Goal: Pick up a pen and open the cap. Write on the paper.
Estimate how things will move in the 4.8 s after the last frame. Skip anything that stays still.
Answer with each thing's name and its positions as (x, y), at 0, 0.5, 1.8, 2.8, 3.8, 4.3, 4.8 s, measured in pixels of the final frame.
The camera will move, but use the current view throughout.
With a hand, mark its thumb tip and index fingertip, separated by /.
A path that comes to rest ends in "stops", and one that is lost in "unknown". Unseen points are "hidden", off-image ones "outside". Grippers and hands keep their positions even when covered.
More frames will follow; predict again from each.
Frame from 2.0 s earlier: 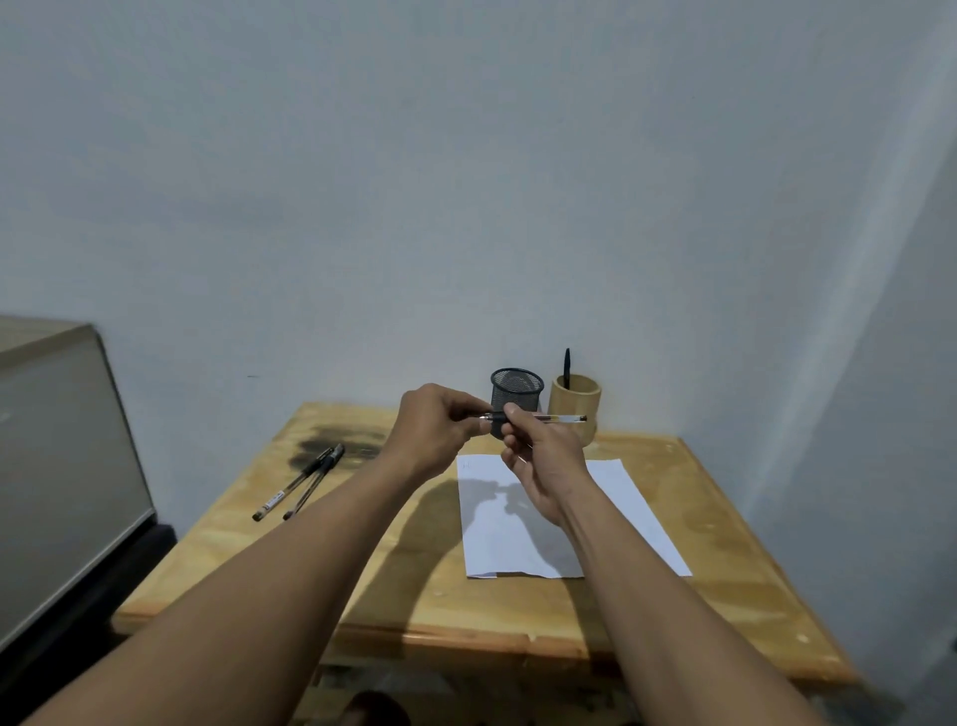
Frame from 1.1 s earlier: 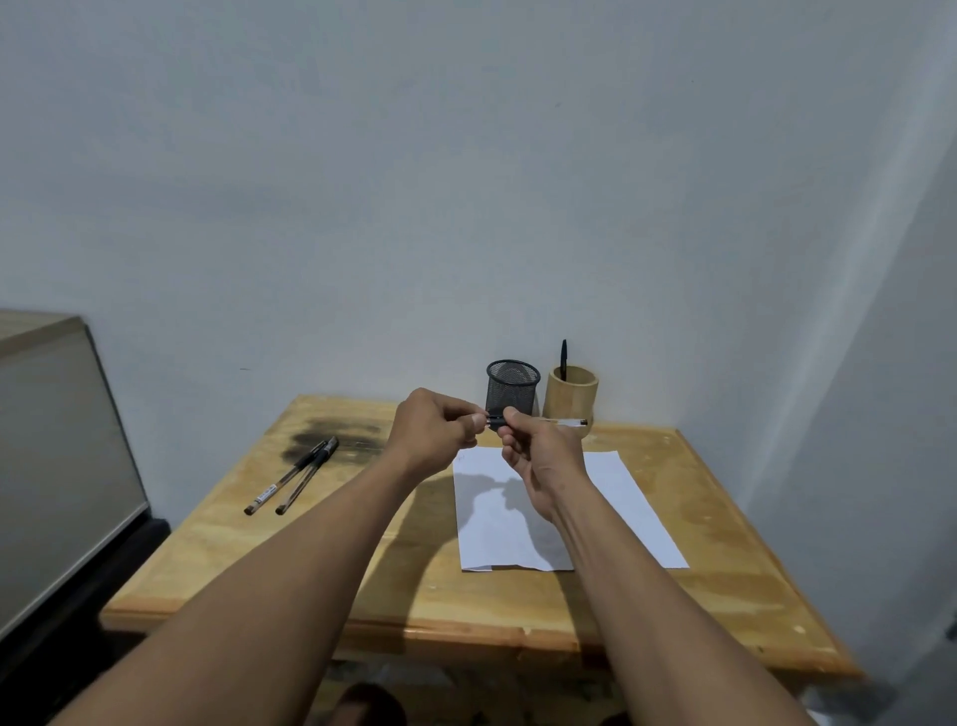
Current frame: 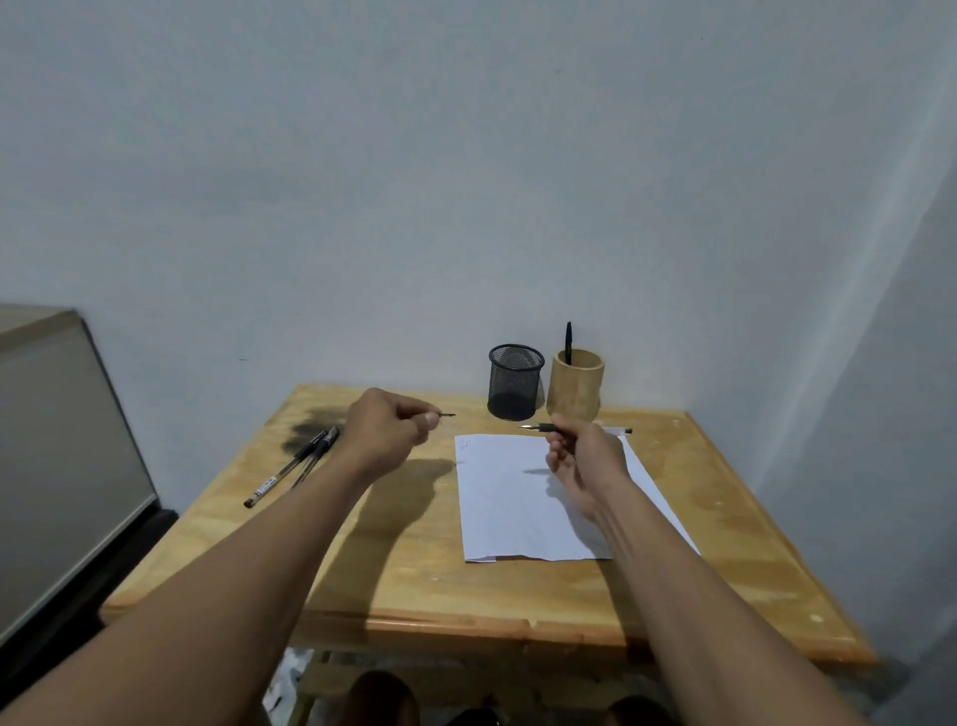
clear pen with black grip: (577, 430) (516, 435) (504, 429) (508, 431) (514, 430) (526, 412) (530, 410)
clear pen cap with black clip: (440, 415) (443, 431) (448, 425) (448, 425) (448, 425) (448, 425) (459, 419)
left hand: (434, 416)/(439, 415) (431, 432)/(436, 425) (464, 468)/(455, 435) (462, 468)/(455, 436) (463, 467)/(456, 435) (455, 440)/(447, 423) (442, 419)/(451, 417)
right hand: (546, 425)/(543, 429) (496, 425)/(486, 431) (476, 433)/(483, 447) (483, 436)/(488, 451) (488, 439)/(495, 449) (496, 406)/(496, 420) (512, 405)/(507, 414)

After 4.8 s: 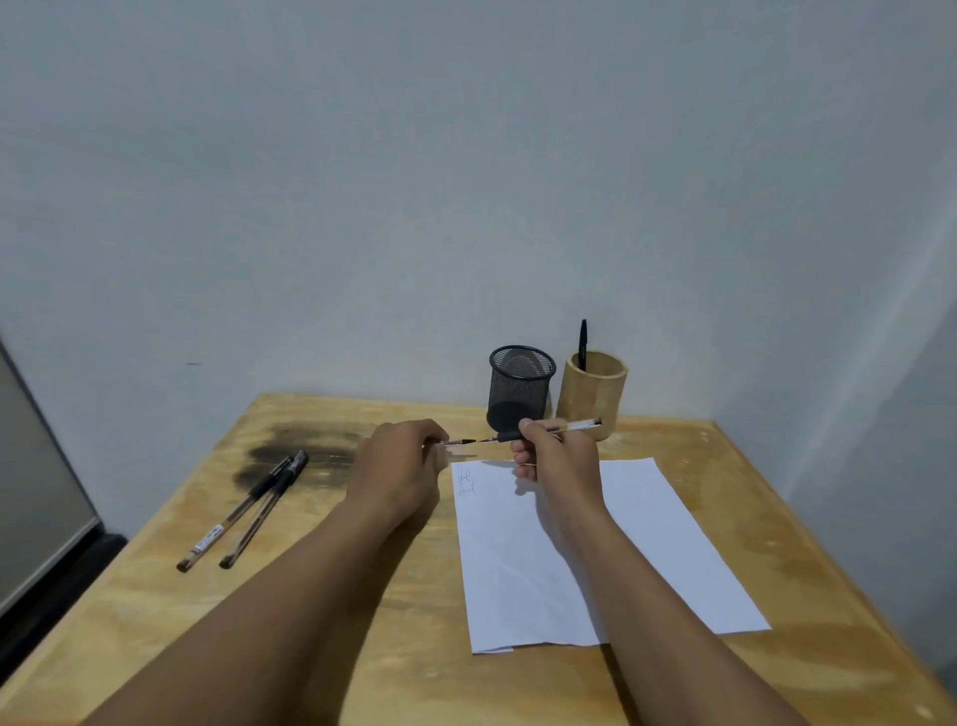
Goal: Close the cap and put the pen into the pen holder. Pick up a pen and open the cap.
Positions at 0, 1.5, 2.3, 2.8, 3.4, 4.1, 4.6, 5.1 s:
clear pen with black grip: (544, 431) (555, 409) (558, 305) (519, 351) (519, 377) stops
clear pen with black grip: (265, 510) (265, 510) (265, 510) (265, 510) (265, 510) (265, 510) (297, 515) (472, 409)
clear pen cap with black clip: (456, 442) (503, 408) (573, 258) (515, 313) (505, 334) stops
clear pen cap with black clip: (298, 461) (298, 461) (298, 461) (298, 461) (298, 461) hidden hidden (430, 443)
left hand: (435, 442)/(446, 439) (482, 402)/(492, 411) (520, 403)/(479, 366) (531, 414)/(503, 377) (480, 405)/(447, 373) (250, 544)/(254, 548) (248, 543)/(263, 525) (419, 455)/(415, 428)
right hand: (522, 424)/(516, 437) (532, 421)/(546, 450) (566, 296)/(564, 293) (514, 345)/(523, 348) (510, 340)/(510, 333) (292, 497)/(264, 484) (316, 494)/(312, 500) (445, 434)/(446, 438)

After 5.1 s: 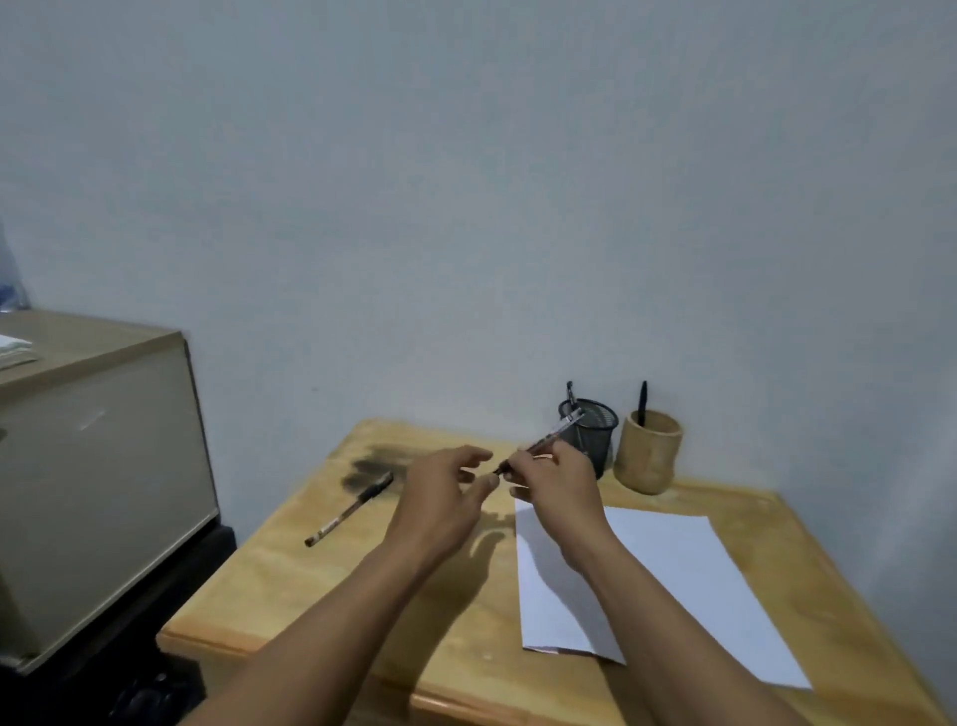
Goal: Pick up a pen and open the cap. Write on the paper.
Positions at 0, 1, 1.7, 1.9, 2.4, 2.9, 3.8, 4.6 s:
clear pen with black grip: (540, 443) (613, 468) (596, 504) (598, 504) (575, 489) (572, 496) (578, 499) (610, 479)
clear pen cap with black clip: (502, 469) (556, 462) (521, 480) stops
left hand: (495, 473)/(493, 452) (535, 453)/(541, 455) (513, 474)/(518, 475) (515, 466)/(517, 465) (525, 538)/(518, 499) (523, 538)/(517, 494) (523, 538)/(515, 491) (522, 475)/(525, 476)
right hand: (516, 460)/(517, 464) (582, 457)/(578, 464) (563, 502)/(555, 505) (568, 502)/(560, 505) (543, 495)/(543, 504) (540, 501)/(542, 516) (548, 504)/(548, 515) (589, 471)/(578, 483)

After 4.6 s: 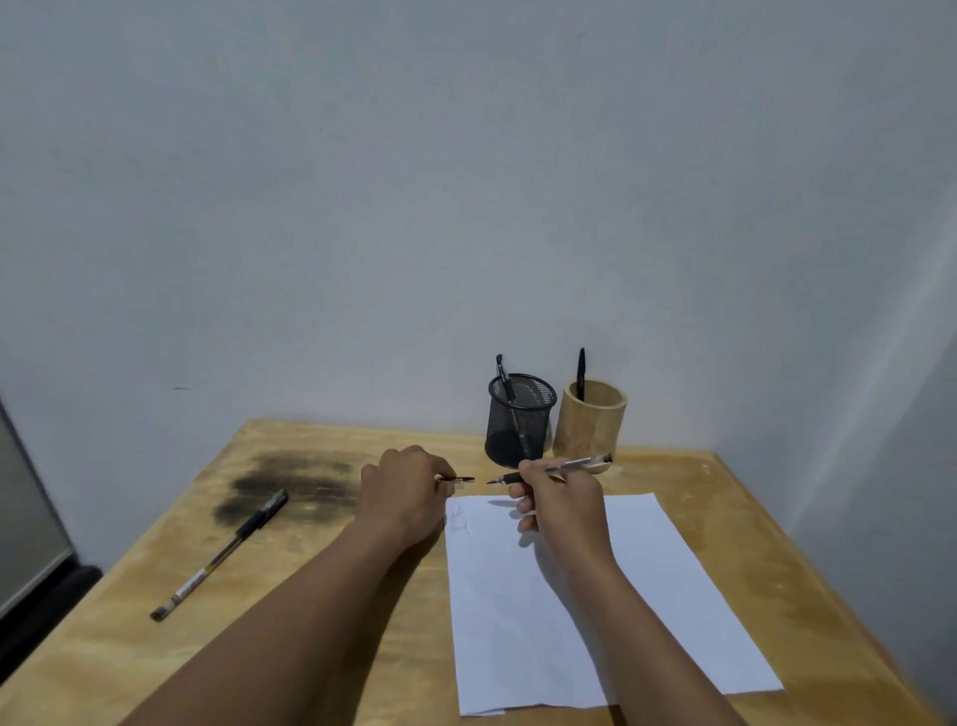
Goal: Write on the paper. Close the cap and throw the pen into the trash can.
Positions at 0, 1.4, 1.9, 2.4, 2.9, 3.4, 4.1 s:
clear pen with black grip: (552, 470) (596, 446) (904, 532) outside hidden hidden hidden
clear pen cap with black clip: (453, 479) (540, 443) (829, 487) outside hidden hidden hidden
left hand: (450, 474)/(454, 473) (536, 441)/(544, 435) (818, 540)/(792, 512) (939, 700)/(885, 622) (950, 716)/(877, 627) (939, 715)/(864, 619) (634, 528)/(600, 502)
right hand: (528, 464)/(516, 480) (610, 453)/(612, 447) (927, 544)/(901, 532) outside outside outside (754, 520)/(745, 495)

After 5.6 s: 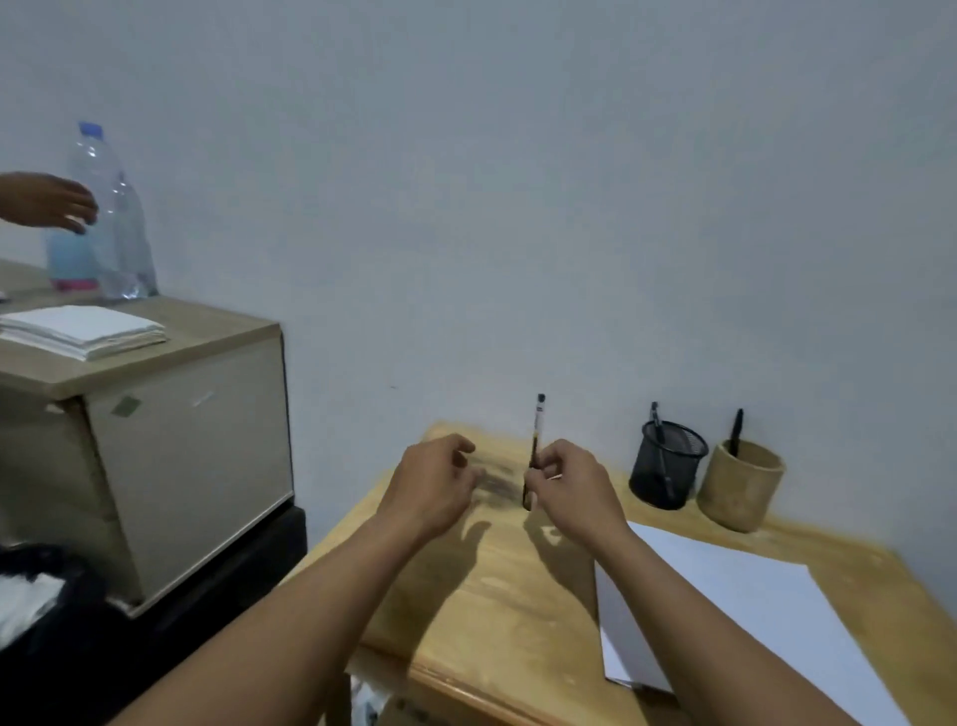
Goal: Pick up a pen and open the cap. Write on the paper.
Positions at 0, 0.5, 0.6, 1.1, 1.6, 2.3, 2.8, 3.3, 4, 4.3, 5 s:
pen with white label: (534, 452) (709, 473) (721, 478) (725, 488) (690, 518) (673, 542) (666, 525) (659, 535) (666, 538) (678, 535) (700, 513)
clear pen cap with black clip: (528, 498) (650, 477) (660, 480) (660, 486) (591, 492) (588, 500) (577, 500) stops
left hand: (480, 465)/(472, 445) (636, 482)/(637, 478) (645, 481)/(654, 475) (656, 479)/(661, 487) (579, 493)/(594, 489) (594, 526)/(590, 524) (607, 573)/(595, 528) (606, 576)/(595, 528) (607, 574)/(594, 526) (606, 573)/(594, 527) (569, 494)/(574, 494)
right hand: (531, 473)/(535, 471) (668, 476)/(673, 478) (681, 472)/(684, 479) (689, 475)/(687, 488) (664, 511)/(653, 518) (649, 530)/(637, 535) (633, 523)/(633, 535) (625, 533)/(629, 553) (634, 540)/(641, 552) (642, 530)/(645, 542) (676, 505)/(677, 510)

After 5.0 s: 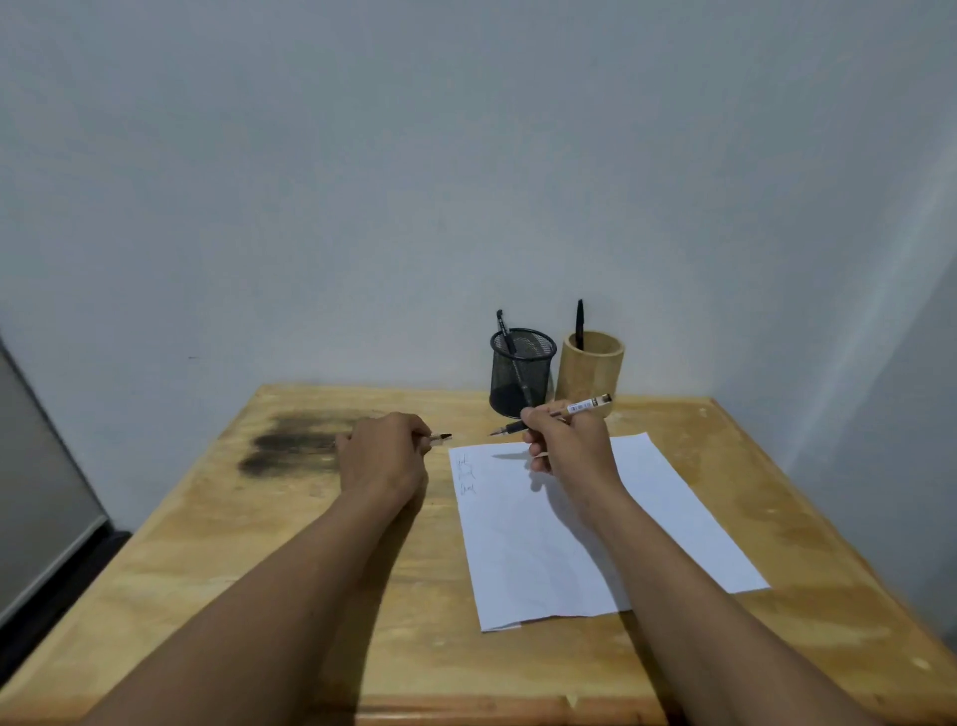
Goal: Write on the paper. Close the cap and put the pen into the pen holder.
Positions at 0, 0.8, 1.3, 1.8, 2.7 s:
pen with white label: (552, 416) (601, 393) (605, 400) (546, 388) (531, 312)
clear pen cap with black clip: (435, 439) (535, 400) (542, 402) (540, 342) (537, 262)
left hand: (421, 432)/(428, 431) (519, 404)/(520, 390) (526, 397)/(535, 398) (525, 374)/(527, 372) (528, 397)/(498, 359)
right hand: (527, 416)/(528, 420) (572, 384)/(571, 386) (575, 388)/(572, 395) (573, 397)/(567, 371) (537, 297)/(535, 301)

